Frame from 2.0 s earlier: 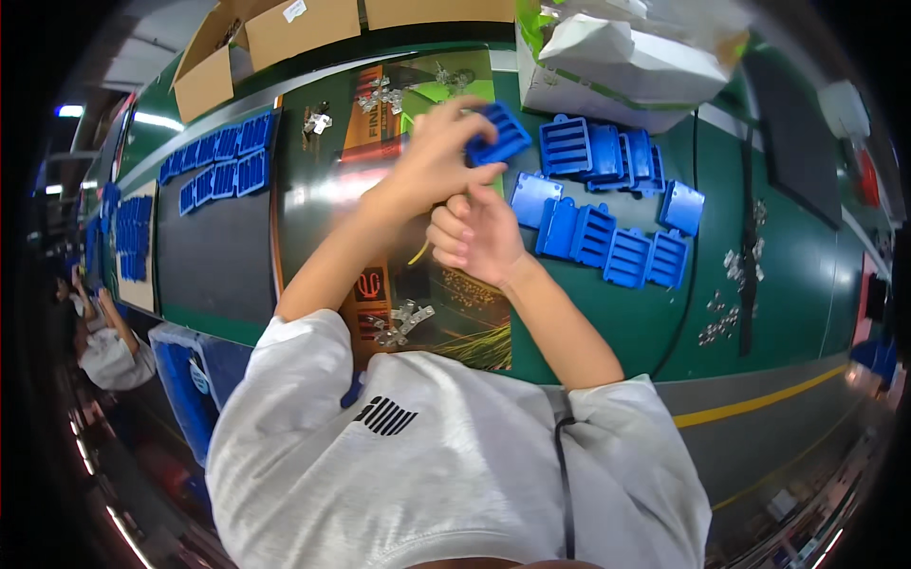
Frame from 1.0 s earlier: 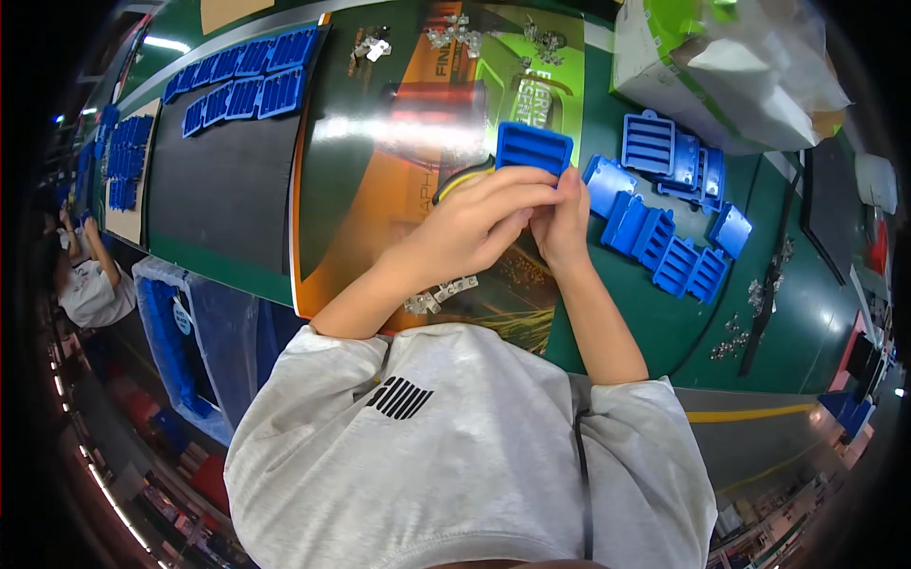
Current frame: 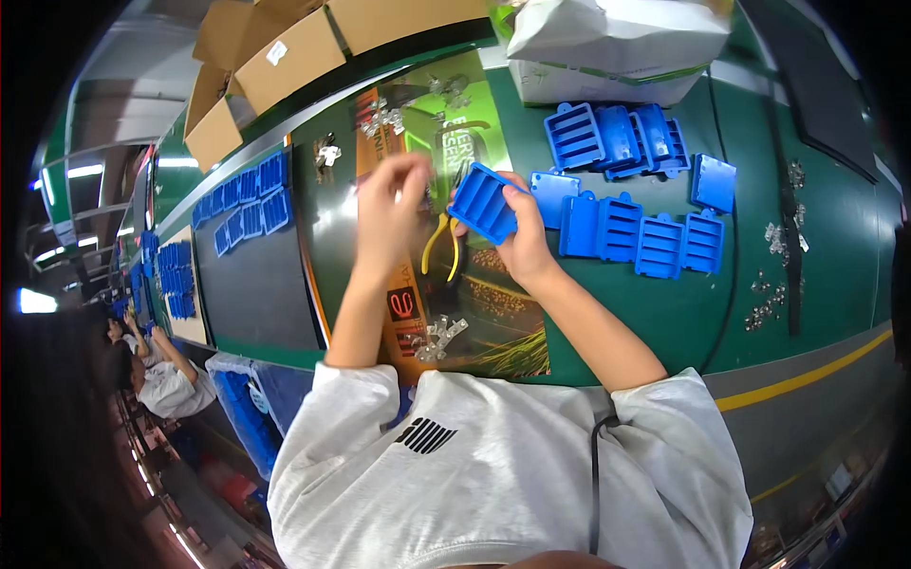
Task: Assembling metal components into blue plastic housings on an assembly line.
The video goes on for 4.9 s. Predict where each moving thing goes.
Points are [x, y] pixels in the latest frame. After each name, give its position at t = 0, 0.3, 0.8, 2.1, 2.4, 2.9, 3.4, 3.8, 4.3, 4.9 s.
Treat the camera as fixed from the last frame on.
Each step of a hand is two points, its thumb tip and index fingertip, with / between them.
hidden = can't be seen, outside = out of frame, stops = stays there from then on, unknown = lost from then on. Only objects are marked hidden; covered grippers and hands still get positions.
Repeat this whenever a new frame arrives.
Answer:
blue plastic battery housing: [484, 203] [475, 210] [484, 209] [487, 226] [487, 230] [485, 234] [485, 217] [481, 222] [471, 233] [470, 219]
small metal contact: hidden hidden [429, 174] [480, 208] [481, 210] [484, 212] [475, 213] [475, 211] hidden hidden
left hand: [427, 169]/[428, 161] [434, 119]/[428, 105] [413, 170]/[420, 160] [472, 208]/[471, 200] [471, 207]/[468, 200] [468, 211]/[468, 201] [469, 215]/[466, 203] [465, 206]/[465, 190] [475, 223]/[460, 209] [306, 170]/[302, 165]
right hand: [506, 188]/[488, 179] [484, 193]/[477, 191] [535, 174]/[483, 171] [513, 201]/[466, 188] [502, 210]/[464, 190] [492, 222]/[465, 190] [461, 244]/[486, 184] [468, 225]/[473, 192] [478, 217]/[476, 219] [492, 188]/[473, 206]

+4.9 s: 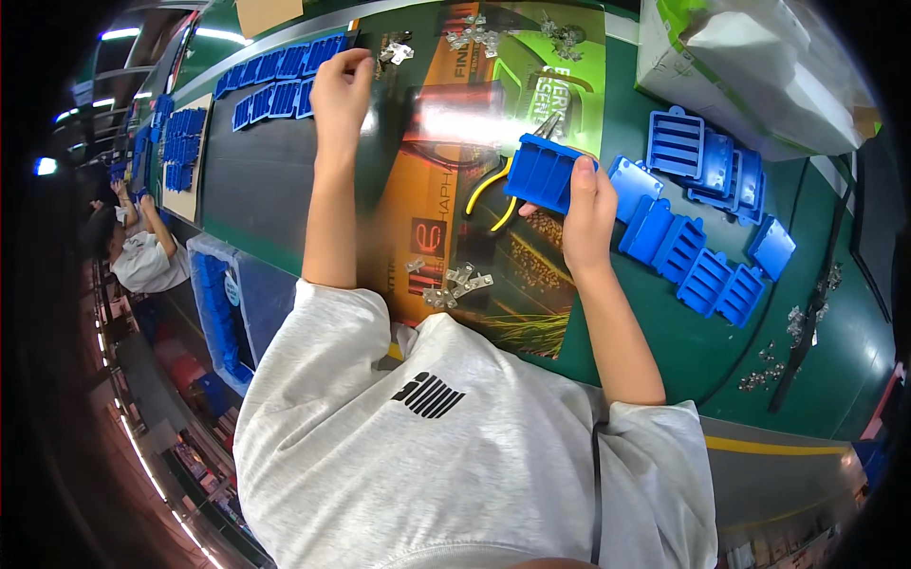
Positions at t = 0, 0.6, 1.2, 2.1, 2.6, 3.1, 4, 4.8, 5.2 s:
blue plastic battery housing: [547, 175] [544, 172] [543, 172] [543, 173] [543, 165] [541, 168] [537, 178] [536, 189] [530, 202]
flat metal contact plate: hidden hidden hidden [376, 48] [480, 104] [503, 135] [524, 155] hidden hidden
left hand: [372, 58]/[367, 52] [400, 54]/[393, 47] [409, 48]/[407, 41] [378, 46]/[375, 45] [471, 117]/[474, 97] [483, 140]/[487, 129] [499, 156]/[500, 145] [520, 179]/[522, 160] [521, 192]/[519, 171]

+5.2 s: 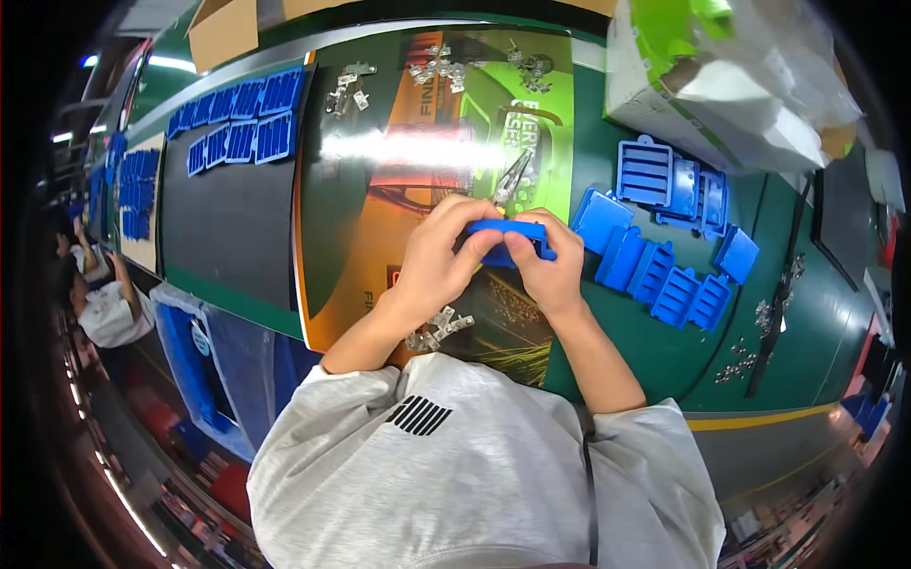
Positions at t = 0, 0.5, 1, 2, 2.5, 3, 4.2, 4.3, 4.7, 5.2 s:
blue plastic battery housing: [507, 240] [515, 218] [504, 219] [501, 218] [501, 218] [500, 216] [541, 206] [545, 206] [555, 207] [536, 230]
metal contact plate: hidden hidden hidden hidden hidden [427, 51] [506, 193] [508, 198] stops
left hand: [498, 232]/[494, 209] [430, 106]/[432, 95] [450, 65]/[445, 52] [461, 62]/[454, 53] [418, 53]/[417, 44] [421, 56]/[413, 48] [486, 203]/[493, 191] [491, 203]/[496, 192] [494, 206]/[500, 196] [497, 208]/[507, 204]
right hand: [502, 231]/[515, 217] [527, 201]/[511, 200] [509, 203]/[505, 205] [504, 205]/[505, 207] [503, 203]/[502, 200] [504, 202]/[499, 195] [587, 181]/[522, 182] [588, 180]/[525, 184] [598, 180]/[531, 189] [561, 212]/[549, 201]

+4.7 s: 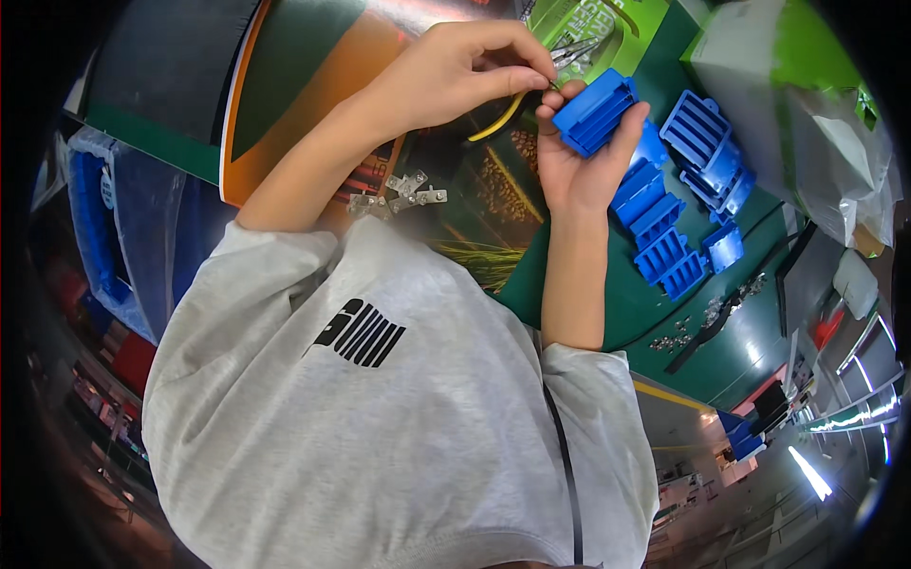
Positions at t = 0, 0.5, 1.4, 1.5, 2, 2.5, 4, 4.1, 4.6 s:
blue plastic battery housing: [595, 112] [568, 126] [547, 105] [546, 106] [557, 109] [565, 108] [531, 103] stops
metal contact plate: [554, 85] [552, 85] [546, 67] [546, 66] [544, 69] [541, 73] [530, 63] stops
left hand: [536, 78]/[545, 71] [538, 82]/[543, 83] [527, 69]/[534, 55] [527, 64]/[533, 52] [543, 61]/[562, 51] [526, 65]/[527, 63] [521, 53]/[516, 80] [525, 55]/[518, 87] [519, 48]/[516, 86]
right hand: [654, 112]/[579, 82] [615, 122]/[591, 103] [580, 89]/[546, 82] [579, 88]/[544, 81] [574, 105]/[574, 78] [532, 105]/[561, 77] [524, 111]/[567, 76] [521, 112]/[563, 75] [518, 108]/[562, 68]

